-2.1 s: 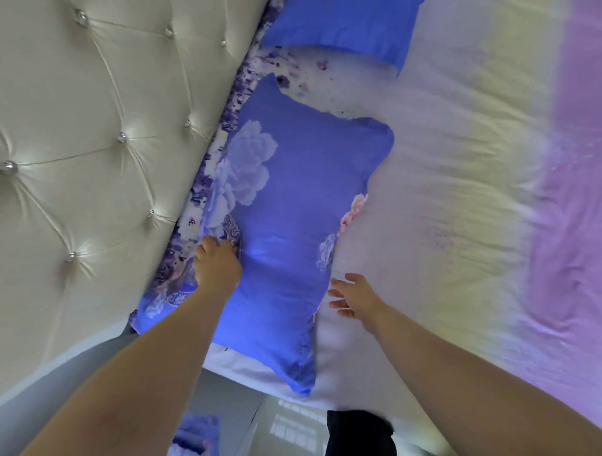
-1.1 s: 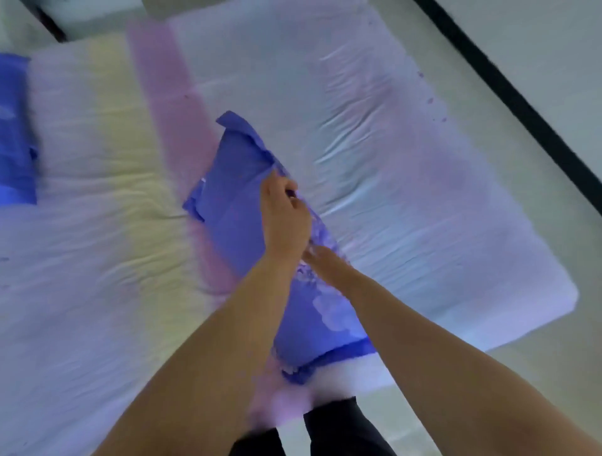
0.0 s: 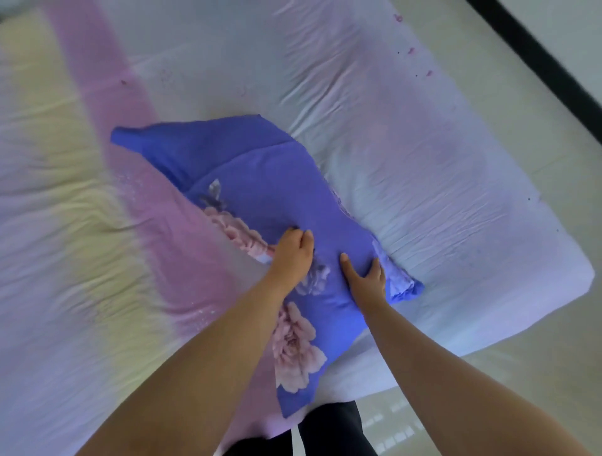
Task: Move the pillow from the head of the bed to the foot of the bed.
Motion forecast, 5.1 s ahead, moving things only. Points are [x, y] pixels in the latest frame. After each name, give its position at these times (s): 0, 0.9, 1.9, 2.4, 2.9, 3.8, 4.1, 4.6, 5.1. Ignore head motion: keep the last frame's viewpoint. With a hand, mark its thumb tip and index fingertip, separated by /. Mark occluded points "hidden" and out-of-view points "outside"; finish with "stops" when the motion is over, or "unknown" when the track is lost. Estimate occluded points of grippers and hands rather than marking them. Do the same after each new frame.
blue pillow with floral medallion: [287, 221] [396, 176] stops
blue pillow with pink peonies: outside outside outside outside outside [87, 265] [155, 283] [274, 218] outside
left hand: [305, 234]/[307, 243] [141, 269]/[149, 277] [21, 320]/outside [32, 315]/outside [9, 322]/outside outside outside [148, 183]/[155, 194] outside
right hand: [343, 256]/[377, 258] [170, 289]/[187, 279] [43, 318]/[45, 289] outside [13, 273]/[10, 279] [21, 340]/[58, 328] [50, 334]/[119, 315] [287, 297]/[302, 286] outside/[368, 0]

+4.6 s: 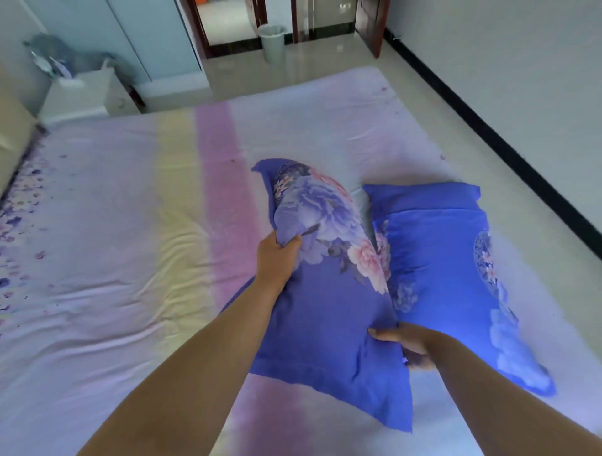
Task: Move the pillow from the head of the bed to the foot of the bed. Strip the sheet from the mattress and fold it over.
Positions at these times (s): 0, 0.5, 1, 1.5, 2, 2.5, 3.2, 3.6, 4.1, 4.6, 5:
blue pillow with pink peonies: [325, 282] [358, 111] [376, 162] stops
pastel striped floral bed sheet: [226, 235] [226, 235] [226, 235] [226, 235] [226, 235] [226, 235] [589, 340] [591, 335] [596, 336] outside [591, 358]
left hand: [302, 234]/[300, 241] [362, 115]/[319, 114] [390, 236]/[386, 242] [444, 350]/[438, 358] [531, 379]/[522, 373] outside outside outside outside outside outside
right hand: [368, 330]/[371, 330] [429, 158]/[440, 161] [403, 255]/[403, 257] [467, 385]/[464, 387] [600, 445]/[591, 439] outside outside [595, 397]/[588, 418] outside outside outside

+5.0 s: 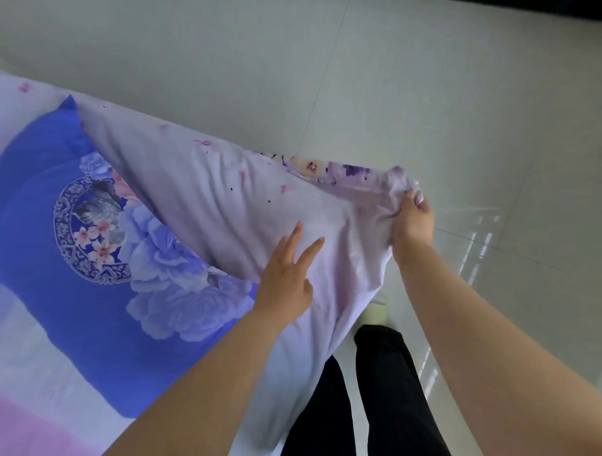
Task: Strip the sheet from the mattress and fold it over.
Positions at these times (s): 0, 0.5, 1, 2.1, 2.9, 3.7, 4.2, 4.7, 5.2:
blue pillow with floral medallion: [99, 259] [99, 259] [99, 259] [99, 259] [99, 259] [83, 262] [69, 286] outside outside
pastel striped floral bed sheet: [263, 226] [251, 256] [232, 306] [171, 308] [126, 220] outside outside outside [118, 347]
left hand: [299, 279]/[319, 243] [210, 248]/[221, 248] [195, 255]/[199, 247] [152, 238]/[99, 215] [63, 198]/[52, 204] [109, 333]/[81, 342] [45, 386]/[61, 376] outside outside
right hand: [406, 194]/[394, 190] [216, 287]/[198, 282] [290, 221]/[294, 214] [232, 212]/[218, 187] [214, 190]/[216, 159] [190, 269]/[180, 281] [216, 280]/[220, 266] outside outside

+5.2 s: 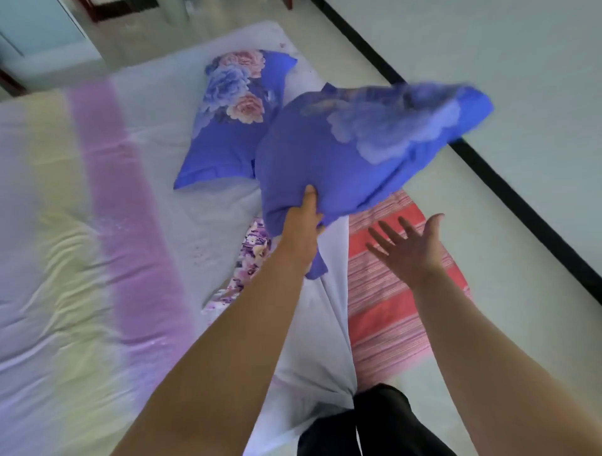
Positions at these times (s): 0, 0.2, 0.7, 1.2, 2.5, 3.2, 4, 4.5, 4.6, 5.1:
blue pillow with floral medallion: [353, 150] [360, 226] [356, 231] stops
pastel striped floral bed sheet: [141, 254] [141, 254] [141, 254] [141, 254] [141, 254] outside outside outside outside outside
left hand: [321, 188]/[334, 195] [381, 291]/[391, 295] [300, 387]/[306, 388] outside outside outside outside outside outside outside
right hand: [436, 212]/[396, 215] [413, 249]/[400, 256] [335, 356]/[336, 363] outside outside outside outside outside outside outside

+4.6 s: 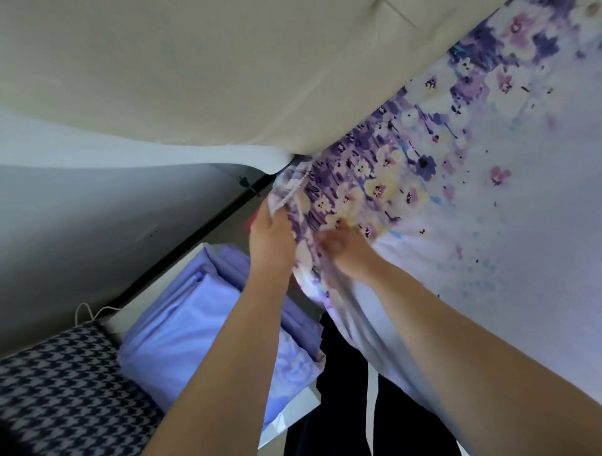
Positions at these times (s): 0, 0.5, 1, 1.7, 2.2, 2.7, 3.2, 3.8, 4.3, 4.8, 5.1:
pastel striped floral bed sheet: [461, 207] [518, 210] [568, 231] outside outside outside hidden hidden outside stops
left hand: [285, 202]/[299, 199] [370, 216]/[354, 214] [353, 202]/[335, 221] [401, 237]/[399, 181] outside outside unknown
right hand: [323, 233]/[316, 231] [428, 197]/[418, 214] [431, 235]/[422, 244] [547, 238]/[533, 251] outside outside outside unknown

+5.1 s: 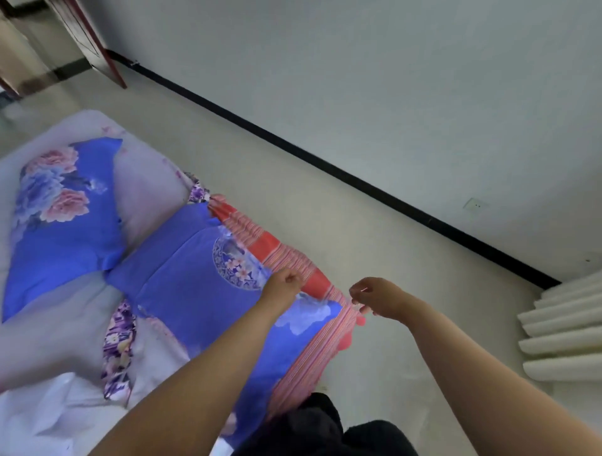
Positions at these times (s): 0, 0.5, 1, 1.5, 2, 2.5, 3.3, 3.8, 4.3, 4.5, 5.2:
pastel striped floral bed sheet: [66, 348] [66, 348] [66, 348] [66, 348] [66, 348] [66, 348] [38, 123] [45, 124] [35, 119] [40, 123] [57, 127]
left hand: [294, 284]/[303, 284] [355, 163]/[361, 163] [277, 118]/[281, 117] [195, 70]/[198, 70] [134, 61]/[134, 62] [80, 71]/[82, 74] [91, 109]/[83, 121] [95, 107]/[82, 122] [80, 106]/[66, 109] [80, 106]/[66, 109] [104, 96]/[91, 106]
right hand: [350, 296]/[350, 297] [387, 150]/[384, 155] [293, 95]/[293, 102] [213, 53]/[213, 58] [145, 45]/[146, 47] [102, 65]/[102, 66] [97, 115]/[97, 121] [93, 115]/[92, 114] [87, 118]/[98, 123] [93, 122]/[107, 125] [101, 101]/[98, 103]

